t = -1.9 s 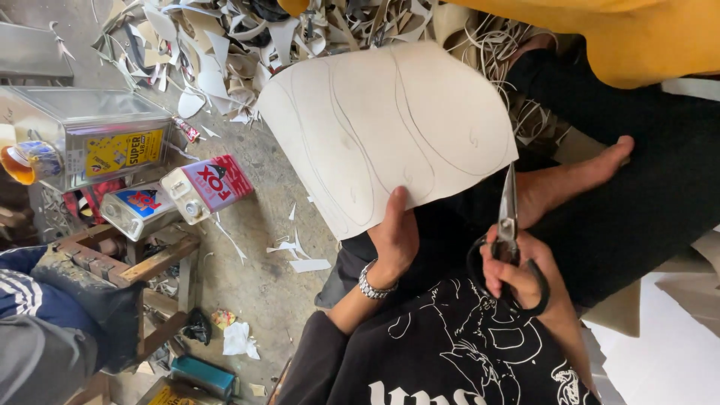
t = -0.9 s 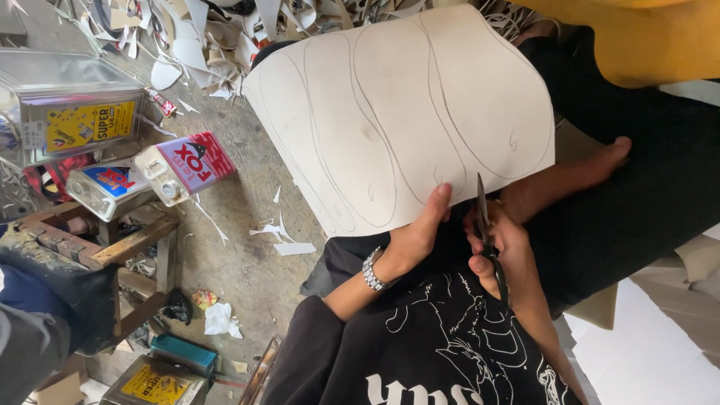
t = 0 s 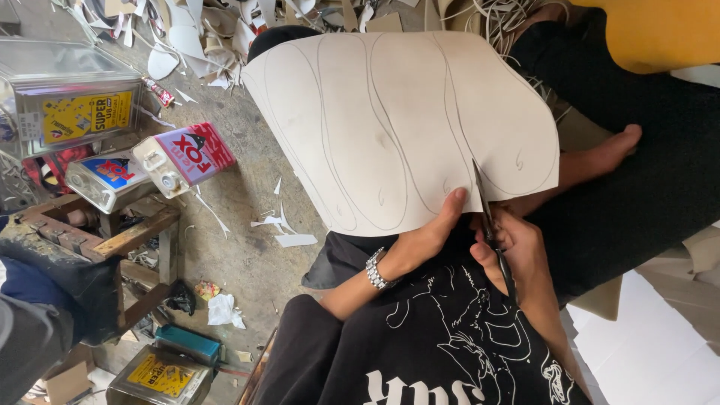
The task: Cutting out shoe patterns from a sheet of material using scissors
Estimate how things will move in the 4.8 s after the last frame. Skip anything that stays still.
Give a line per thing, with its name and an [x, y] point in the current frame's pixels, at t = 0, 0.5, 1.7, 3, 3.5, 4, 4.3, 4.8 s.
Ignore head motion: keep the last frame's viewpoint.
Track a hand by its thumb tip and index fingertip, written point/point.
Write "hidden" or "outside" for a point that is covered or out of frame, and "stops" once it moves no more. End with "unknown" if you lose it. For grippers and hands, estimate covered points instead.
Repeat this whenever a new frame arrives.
black-handled metal scissors: [491, 227] [488, 232] [485, 222] [488, 214] [489, 209] [499, 210] [502, 211] [502, 216]
white sheet with traced sole outlines: [399, 129] [402, 136] [401, 145] [419, 145] [417, 145] [424, 148] [424, 148] [428, 160]
left hand: [475, 194]/[460, 223] [440, 201]/[441, 191] [474, 241]/[459, 217] [457, 92]/[416, 66] [454, 104]/[409, 73] [453, 83]/[419, 63] [455, 91]/[410, 69] [464, 118]/[418, 85]
right hand: [464, 243]/[476, 234] [462, 240]/[477, 239] [455, 223]/[466, 225] [458, 223]/[485, 226] [463, 231]/[485, 219] [469, 236]/[495, 196] [472, 236]/[504, 218] [473, 250]/[498, 222]

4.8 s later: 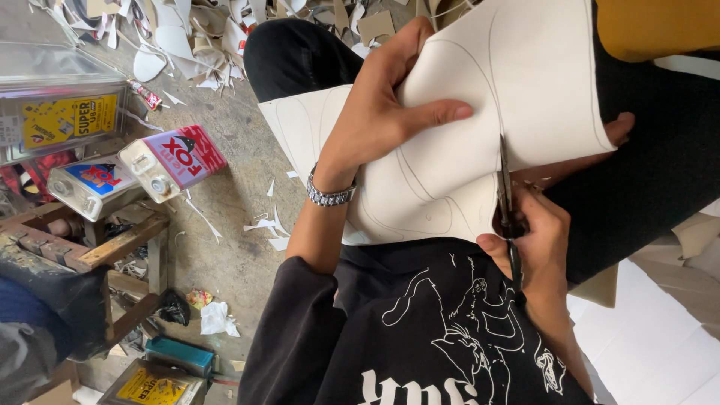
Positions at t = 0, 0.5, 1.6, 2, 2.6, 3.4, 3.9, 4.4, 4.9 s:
black-handled metal scissors: [506, 206] [506, 206] [526, 197] [537, 197] [537, 189] [537, 180] [541, 193] [634, 206] [575, 223]
white sheet with traced sole outlines: [433, 152] [438, 152] [427, 176] [420, 189] [412, 205] [404, 224] [404, 196] stops
white sole-shaped piece: hidden hidden hidden hidden hidden [600, 89] [655, 103] [665, 229] [538, 206]
left hand: [475, 105]/[428, 75] [475, 107]/[413, 81] [494, 136]/[449, 99] [499, 155]/[470, 115] [504, 165]/[455, 122] [514, 189]/[490, 127] [674, 62]/[636, 32] outside [572, 190]/[546, 190]
right hand: [480, 240]/[501, 213] [484, 234]/[499, 213] [495, 223]/[512, 200] [502, 227]/[520, 195] [499, 220]/[529, 202] [501, 216]/[537, 189] [498, 213]/[540, 202] [577, 215]/[606, 198] [541, 252]/[547, 209]

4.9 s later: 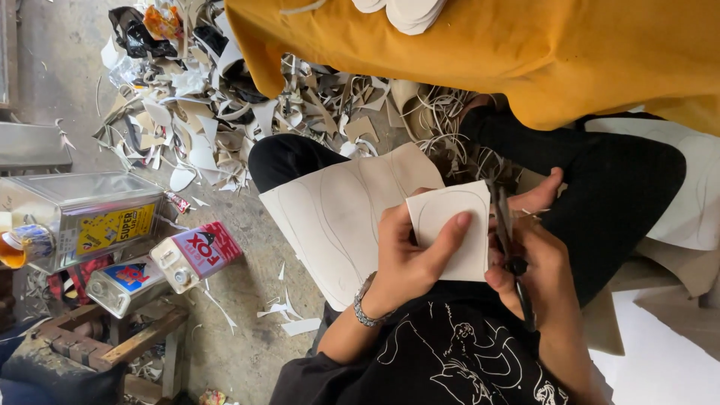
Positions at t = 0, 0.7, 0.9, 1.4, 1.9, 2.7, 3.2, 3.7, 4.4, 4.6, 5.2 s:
black-handled metal scissors: [506, 247] [504, 258] [512, 263] [522, 261] [526, 261] [536, 267] [516, 257] [509, 256] [523, 273] [524, 276] [527, 278]
white sole-shaped piece: [452, 231] [449, 235] [457, 237] [460, 246] [448, 258] [432, 260] [446, 249] [425, 213] [428, 220] [416, 220] [410, 215]
left hand: [470, 215]/[455, 219] [465, 216]/[459, 226] [476, 228]/[479, 225] [479, 240]/[480, 237] [472, 251]/[477, 247] [455, 259]/[449, 249] [445, 226]/[455, 218] [470, 234]/[451, 197] [488, 235]/[488, 246] [490, 246]/[506, 235] [476, 258]/[490, 236]
right hand: [479, 273]/[489, 242] [470, 279]/[494, 259] [483, 288]/[499, 257] [486, 297]/[505, 251] [492, 308]/[516, 249] [497, 297]/[526, 249] [466, 255]/[505, 247] [460, 253]/[503, 248] [481, 291]/[507, 264] [484, 300]/[511, 267] [487, 310]/[513, 266]

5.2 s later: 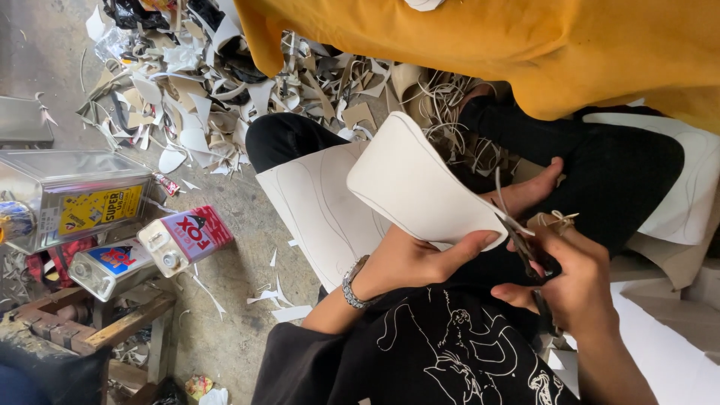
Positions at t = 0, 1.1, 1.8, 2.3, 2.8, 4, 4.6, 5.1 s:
black-handled metal scissors: [529, 261] [521, 263] [528, 262] [516, 259] [515, 256] [523, 254] [522, 252] [520, 261]
white sole-shaped piece: [419, 191] [418, 182] [435, 185] [407, 172] [412, 173] [430, 176] [437, 179] [431, 197]
left hand: [485, 235]/[500, 215] [465, 215]/[463, 224] [481, 225]/[491, 211] [440, 202]/[427, 238] [443, 205]/[428, 238] [469, 220]/[463, 236] [453, 231]/[446, 222] [452, 216]/[429, 244]
right hand: [489, 292]/[515, 249] [481, 292]/[514, 256] [483, 281]/[512, 247] [478, 283]/[507, 248] [475, 282]/[509, 244] [483, 272]/[512, 239] [482, 278]/[515, 249] [478, 284]/[512, 243]

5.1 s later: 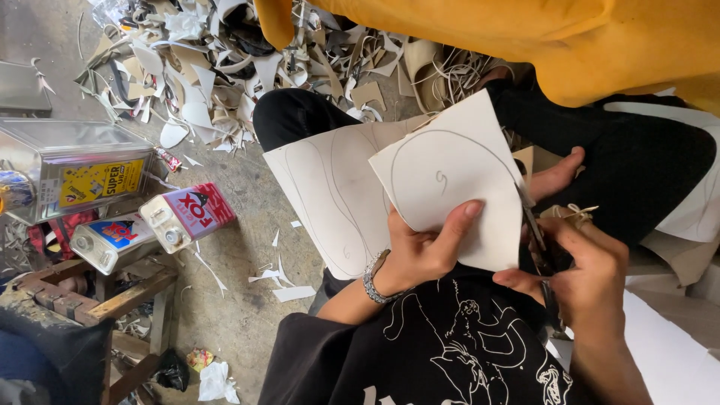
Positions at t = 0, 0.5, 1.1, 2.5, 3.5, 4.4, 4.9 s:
black-handled metal scissors: [539, 253] [542, 253] [546, 252] [539, 255] [554, 249] [519, 236] [538, 255]
white sole-shaped piece: [452, 182] [461, 191] [470, 202] [473, 239] [452, 252] [427, 193] [422, 212]
left hand: [474, 204]/[447, 232] [484, 214]/[465, 222] [480, 231]/[476, 211] [480, 225]/[480, 228] [474, 237]/[462, 246] [492, 190]/[493, 232] [489, 224]/[492, 240]
right hand: [493, 275]/[530, 234] [497, 278]/[532, 233] [498, 280]/[531, 242] [496, 293]/[526, 231] [509, 298]/[551, 231] [473, 244]/[503, 226] [487, 277]/[524, 238]

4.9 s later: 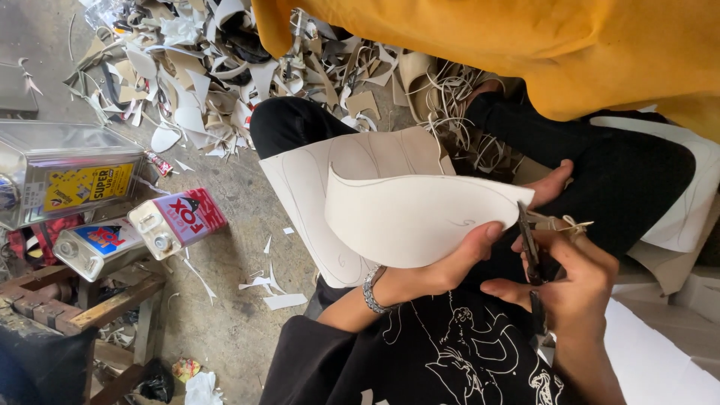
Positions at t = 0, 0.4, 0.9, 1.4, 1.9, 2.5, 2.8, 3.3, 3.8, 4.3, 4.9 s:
white sole-shaped piece: [419, 218] [412, 208] [402, 208] [420, 198] [395, 182] [411, 185] [417, 182] [402, 176] [414, 189] [433, 193] [435, 199]
left hand: [485, 231]/[487, 246] [462, 237]/[484, 247] [480, 253]/[467, 259] [470, 244]/[475, 217] [446, 220]/[455, 216] [470, 232]/[466, 223] [476, 236]/[478, 220] [443, 211]/[414, 254] [456, 222]/[423, 264] [469, 228]/[444, 262] [476, 238]/[466, 244]
right hand: [482, 283]/[518, 245] [488, 289]/[528, 247] [490, 294]/[530, 247] [490, 288]/[530, 240] [486, 286]/[537, 258] [494, 290]/[534, 236] [500, 293]/[537, 237] [493, 302]/[527, 242] [485, 304]/[518, 247] [479, 303]/[511, 251] [477, 304]/[510, 248]

